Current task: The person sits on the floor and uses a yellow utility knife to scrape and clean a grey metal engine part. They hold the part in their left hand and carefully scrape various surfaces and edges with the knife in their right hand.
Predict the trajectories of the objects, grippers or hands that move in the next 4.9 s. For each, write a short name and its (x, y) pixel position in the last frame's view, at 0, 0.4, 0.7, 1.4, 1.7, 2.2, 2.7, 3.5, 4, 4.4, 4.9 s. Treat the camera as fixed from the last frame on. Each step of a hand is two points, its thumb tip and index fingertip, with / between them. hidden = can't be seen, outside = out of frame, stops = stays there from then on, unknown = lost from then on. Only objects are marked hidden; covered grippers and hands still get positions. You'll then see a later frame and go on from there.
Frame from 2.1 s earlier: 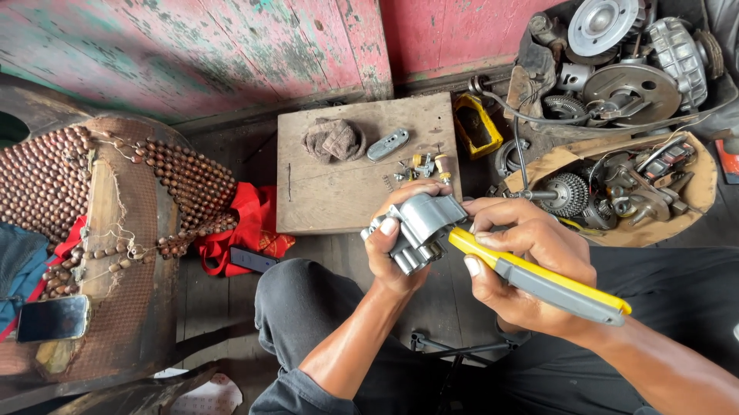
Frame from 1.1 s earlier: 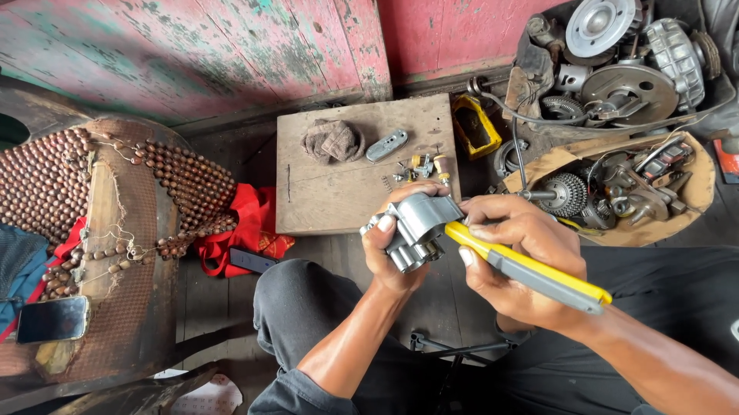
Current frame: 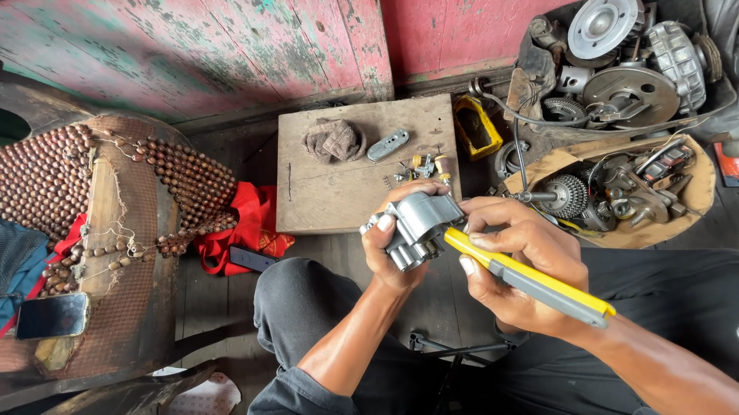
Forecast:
yellow and grey utility knife: (527, 277) (542, 278) (564, 280) (554, 286) (554, 280) (550, 270) (525, 250) (512, 237) (511, 241) (502, 235) (504, 237)
left hand: (389, 221)/(431, 193) (381, 213)/(427, 190) (375, 207)/(430, 189) (378, 205)/(432, 190) (380, 206)/(433, 186) (385, 198)/(435, 181) (381, 188)/(432, 181) (399, 191)/(449, 183) stops
right hand: (468, 259)/(480, 245) (480, 265)/(489, 246) (504, 263)/(520, 240) (493, 270)/(508, 248) (493, 265)/(511, 243) (491, 255)/(504, 232) (471, 237)/(477, 221) (471, 237)/(480, 217) (476, 240)/(476, 219) (470, 237)/(466, 213) (472, 235)/(468, 211)

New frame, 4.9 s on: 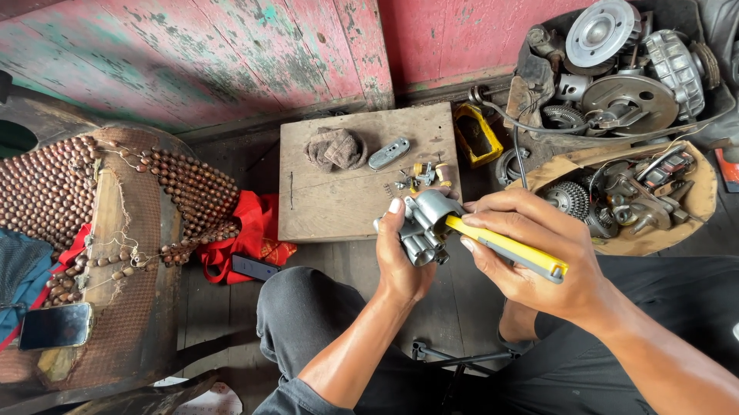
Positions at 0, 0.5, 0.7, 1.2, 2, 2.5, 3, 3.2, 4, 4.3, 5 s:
grey metal carburetor body: (426, 226) (428, 227) (425, 229) (420, 234) (419, 225) (450, 210) (455, 212) (455, 212) (458, 221) stops
yellow and grey utility knife: (505, 247) (511, 252) (538, 249) (605, 255) (555, 259) (594, 212) (591, 218) (592, 215) (564, 231) (557, 231) (555, 230)
left hand: (398, 201)/(446, 191) (398, 203)/(446, 192) (392, 203)/(448, 195) (379, 198)/(444, 198) (378, 203)/(435, 187) (417, 203)/(449, 170) (432, 220)/(451, 172) (439, 222)/(449, 180) (434, 210)/(449, 198) stops
right hand: (473, 245)/(468, 221) (476, 245)/(473, 226) (478, 246)/(483, 227) (531, 246)/(555, 224) (489, 253)/(493, 229) (524, 215)/(530, 196) (518, 219)/(521, 198) (519, 218)/(526, 196) (501, 230)/(502, 210) stops

